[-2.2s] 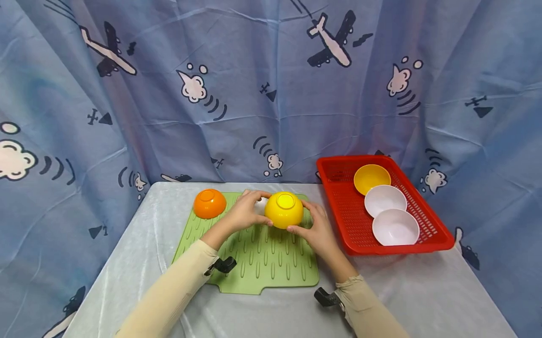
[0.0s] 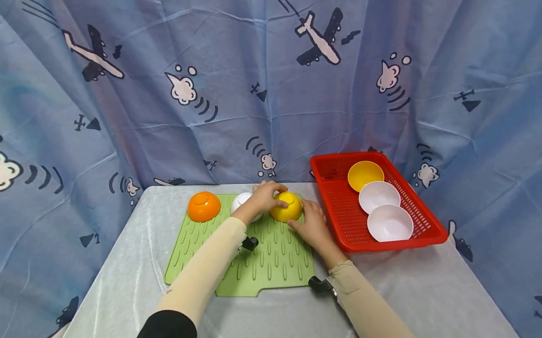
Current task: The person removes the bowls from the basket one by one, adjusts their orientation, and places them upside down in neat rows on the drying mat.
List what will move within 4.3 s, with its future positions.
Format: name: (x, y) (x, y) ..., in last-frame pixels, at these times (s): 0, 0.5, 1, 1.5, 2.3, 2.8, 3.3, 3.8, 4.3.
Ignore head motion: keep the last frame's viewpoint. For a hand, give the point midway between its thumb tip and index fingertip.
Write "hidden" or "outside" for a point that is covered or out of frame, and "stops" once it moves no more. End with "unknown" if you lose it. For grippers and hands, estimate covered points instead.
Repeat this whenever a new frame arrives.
white plastic bowl: (390, 224) (390, 224) (390, 224) (390, 224) (387, 225) (385, 223) (382, 208) (364, 203) (332, 211)
right hand: (304, 211) (316, 229) (382, 213) (401, 219) (397, 223) (394, 222) (392, 209) (375, 203) (346, 212)

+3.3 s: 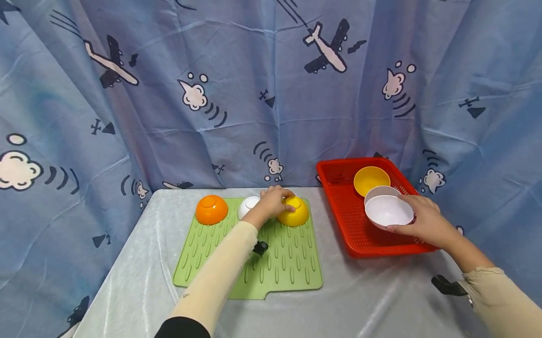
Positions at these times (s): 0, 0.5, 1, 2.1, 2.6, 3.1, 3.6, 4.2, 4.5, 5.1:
white plastic bowl: (389, 212) (371, 207) (340, 214) (306, 232) (294, 240) (290, 241) (284, 242) (272, 240) (245, 241) (212, 242)
left hand: (304, 202) (304, 202) (304, 202) (283, 231) (284, 244) (284, 247) (283, 249) (267, 243) (243, 244) (210, 244)
right hand: (399, 213) (382, 207) (353, 216) (319, 233) (306, 241) (304, 242) (306, 238) (290, 239) (264, 239) (231, 242)

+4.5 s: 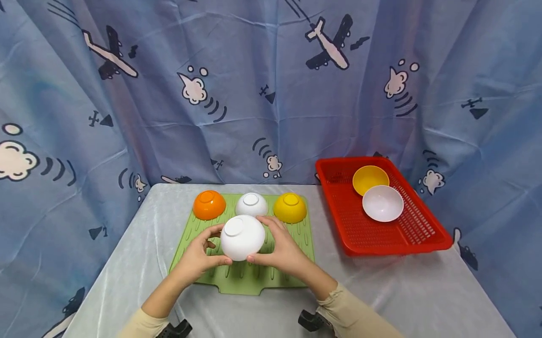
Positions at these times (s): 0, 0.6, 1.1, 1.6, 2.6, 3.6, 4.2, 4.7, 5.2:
white plastic bowl: (242, 238) (209, 238) (200, 243) stops
left hand: (240, 241) (208, 240) (199, 244) (198, 243) (208, 235) stops
right hand: (261, 236) (229, 238) (220, 243) (218, 245) (240, 218) (366, 185) (385, 199) stops

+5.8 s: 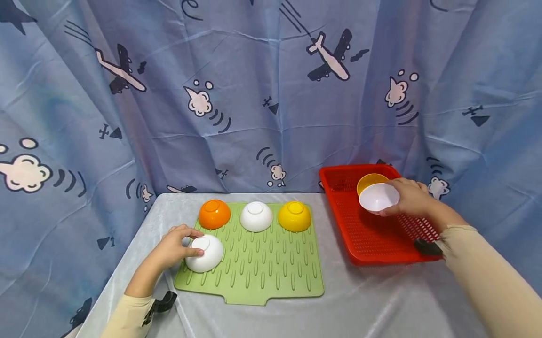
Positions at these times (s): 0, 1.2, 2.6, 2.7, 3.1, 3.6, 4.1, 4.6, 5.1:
white plastic bowl: (379, 197) (308, 229) (270, 254) (270, 254) (270, 257) (271, 258) (266, 258) (256, 248) (251, 244)
left hand: (213, 244) (216, 242) (265, 257) (266, 258) (268, 263) (268, 264) (262, 258) (255, 248) (250, 243)
right hand: (389, 198) (321, 230) (293, 250) (294, 248) (291, 254) (290, 256) (285, 258) (275, 251) (268, 246)

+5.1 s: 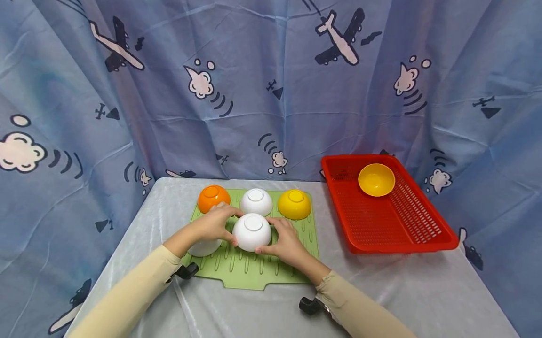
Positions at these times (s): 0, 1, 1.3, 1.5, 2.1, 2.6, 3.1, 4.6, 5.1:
yellow plastic bowl: (376, 179) (376, 179) (376, 179) (376, 179) (376, 179) (376, 179) (373, 181) (368, 173) (361, 170)
left hand: (251, 231) (260, 225) stops
right hand: (269, 235) (267, 238) (268, 237) (271, 235) (331, 198) (378, 176) (383, 178) (380, 174) (372, 172)

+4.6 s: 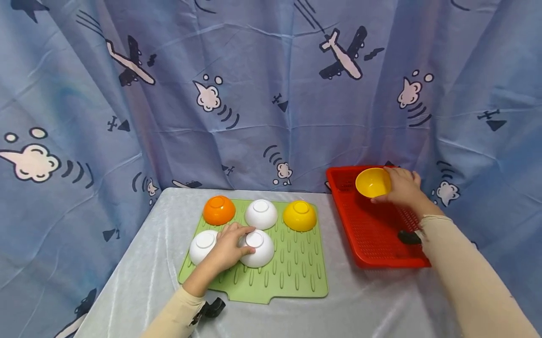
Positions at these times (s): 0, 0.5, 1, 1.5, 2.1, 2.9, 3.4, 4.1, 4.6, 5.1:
yellow plastic bowl: (373, 183) (365, 180) (323, 216) (300, 242) (296, 243) (294, 244) (287, 238) (291, 250) stops
left hand: (265, 239) (265, 239) (264, 238) (265, 238) (281, 236) (286, 244) (284, 247) (289, 256) (287, 250) (286, 247)
right hand: (386, 185) (377, 183) (335, 218) (312, 243) (309, 245) (307, 245) (314, 237) (309, 247) stops

